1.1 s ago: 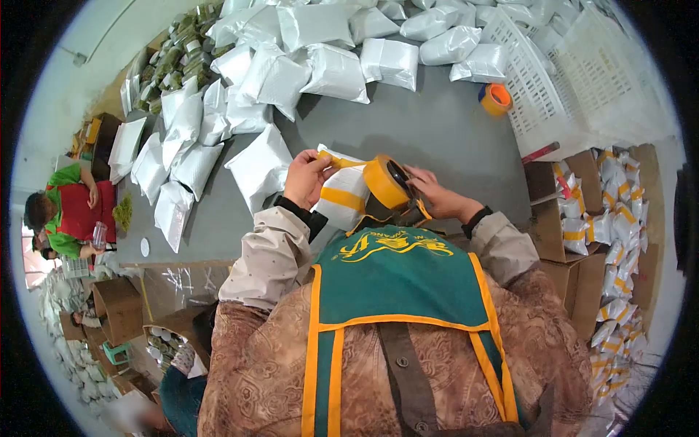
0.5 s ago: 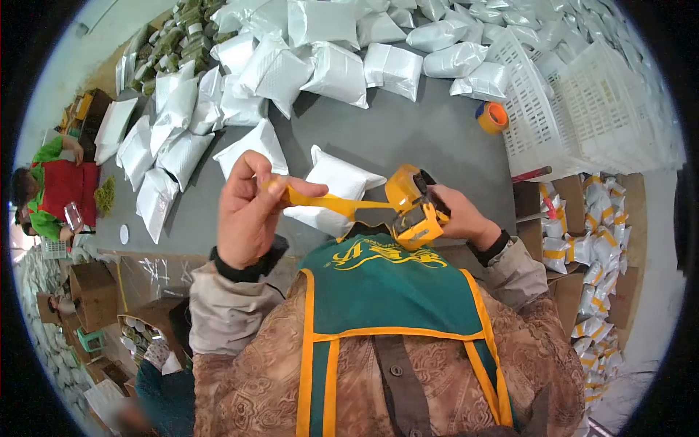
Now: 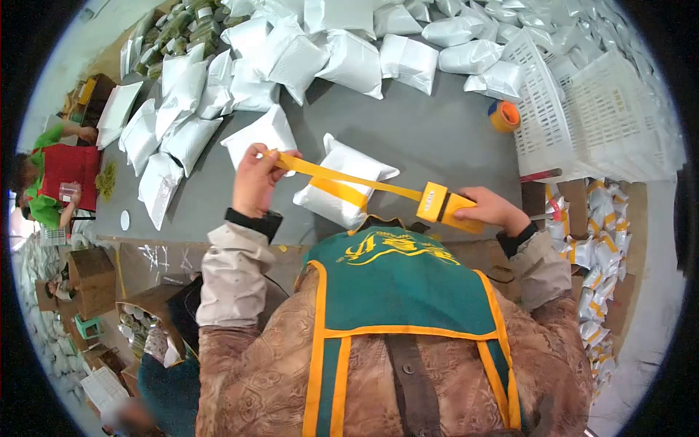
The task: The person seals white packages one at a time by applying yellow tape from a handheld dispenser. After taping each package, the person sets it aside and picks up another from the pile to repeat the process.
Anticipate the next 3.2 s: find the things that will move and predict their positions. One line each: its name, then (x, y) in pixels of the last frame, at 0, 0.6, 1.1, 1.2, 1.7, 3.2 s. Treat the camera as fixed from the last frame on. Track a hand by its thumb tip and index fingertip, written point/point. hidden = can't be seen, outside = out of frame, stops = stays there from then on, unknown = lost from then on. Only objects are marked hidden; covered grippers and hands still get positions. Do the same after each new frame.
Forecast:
white package with yellow tape: (344, 184) (344, 184) (353, 176) (356, 177) (345, 169) (365, 168)
yellow handheld tape dispenser: (448, 208) (419, 226) (405, 209) (395, 204) stops
left hand: (275, 152)/(270, 151) (306, 172)/(302, 170) (326, 183)/(341, 191) (332, 192)/(342, 197) (351, 203)/(341, 177) (358, 207)/(355, 165)
right hand: (455, 218)/(458, 207) (417, 222)/(434, 231) (407, 203)/(410, 210) (399, 195)/(404, 204) (404, 187)/(400, 202) (402, 190)/(404, 207)

